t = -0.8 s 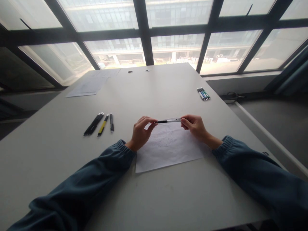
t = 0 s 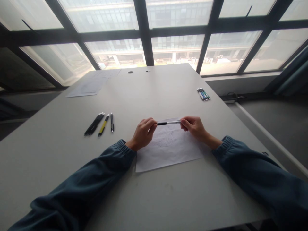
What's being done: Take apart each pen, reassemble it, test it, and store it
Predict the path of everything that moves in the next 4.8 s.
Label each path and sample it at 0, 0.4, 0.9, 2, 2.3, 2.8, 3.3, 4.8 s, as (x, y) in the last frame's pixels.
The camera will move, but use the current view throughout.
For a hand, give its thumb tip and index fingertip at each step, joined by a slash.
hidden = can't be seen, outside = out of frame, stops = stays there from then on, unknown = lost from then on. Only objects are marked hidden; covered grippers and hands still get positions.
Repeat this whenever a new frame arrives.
left hand: (156, 125)/(156, 128) (156, 125)/(155, 129) (155, 123)/(155, 132) (158, 124)/(156, 126) (156, 123)/(154, 132) (158, 123)/(157, 120) (159, 124)/(158, 123) (157, 123)/(158, 126)
right hand: (181, 120)/(181, 127) (180, 121)/(181, 127) (179, 122)/(179, 122) stops

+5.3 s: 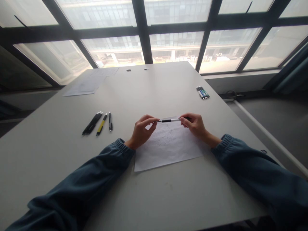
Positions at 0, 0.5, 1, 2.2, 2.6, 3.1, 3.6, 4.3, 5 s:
clear pen barrel with black grip: (175, 120) (178, 117) (179, 115) (174, 122) (181, 117) (188, 107) (176, 119) stops
thin ink refill: hidden (161, 117) (163, 114) (160, 125) (164, 121) (165, 120) (167, 126) (168, 126) (176, 127)
left hand: (157, 123)/(160, 121) (153, 119)/(151, 119) (157, 126)/(159, 122) (161, 127)/(161, 124) (158, 124)/(160, 123) (158, 124)/(160, 123) (161, 128)/(163, 128) (161, 128)/(163, 128) (162, 131)/(162, 130)
right hand: (180, 119)/(180, 120) (183, 116)/(182, 118) (184, 114)/(183, 116) (179, 121)/(178, 122) (185, 114)/(184, 116) (193, 107)/(191, 108) (182, 121)/(179, 118) (174, 127)/(173, 128) (183, 126)/(183, 128)

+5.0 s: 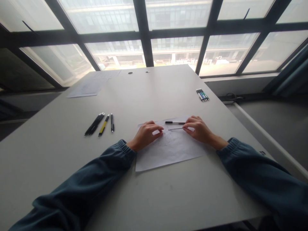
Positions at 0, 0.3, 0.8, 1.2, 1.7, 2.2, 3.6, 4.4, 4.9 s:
thin ink refill: (177, 129) (177, 129) (177, 129) (177, 129) (177, 129) (176, 129) (170, 130) (173, 125) (173, 125)
left hand: (162, 133)/(163, 131) (161, 128)/(162, 127) (155, 121)/(157, 122) (160, 127)/(161, 128) (162, 134)/(162, 134) (162, 133)/(162, 134) (162, 131)/(162, 132) (159, 127)/(158, 125) (159, 125)/(160, 124)
right hand: (184, 128)/(184, 130) (184, 126)/(185, 128) (188, 118)/(189, 122) (188, 118)/(188, 123) (183, 127)/(183, 128) (183, 128)/(184, 131) (175, 131)/(176, 133) (178, 126)/(178, 129) (178, 127)/(178, 129)

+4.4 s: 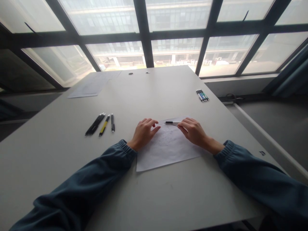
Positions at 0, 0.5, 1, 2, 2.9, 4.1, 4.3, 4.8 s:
clear pen barrel with black grip: (176, 123) (176, 123) (176, 123) (176, 123) (176, 123) (188, 122) (186, 123) (177, 125)
thin ink refill: (173, 125) (173, 125) (170, 127) (169, 129) (170, 128) (167, 124) (168, 125) (163, 126)
left hand: (159, 127)/(158, 125) (160, 126)/(160, 124) (162, 127)/(162, 126) (163, 130)/(164, 129) (162, 129)/(163, 129) (159, 125)/(161, 125) stops
right hand: (178, 127)/(178, 129) (178, 127)/(178, 129) (178, 129)/(177, 131) (175, 132)/(174, 132) (177, 123)/(178, 124) (190, 123)/(189, 124) (187, 123)/(187, 125) (180, 125)/(176, 124)

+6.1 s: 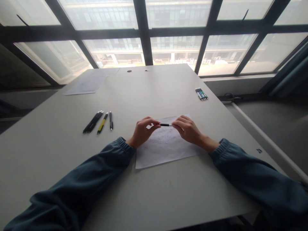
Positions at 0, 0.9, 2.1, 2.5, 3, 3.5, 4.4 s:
left hand: (161, 126)/(160, 124) (161, 127)/(157, 126) (160, 124)/(160, 123) (161, 126)/(158, 120) (159, 125)/(156, 129) (160, 129)/(160, 124) (160, 127)/(157, 128)

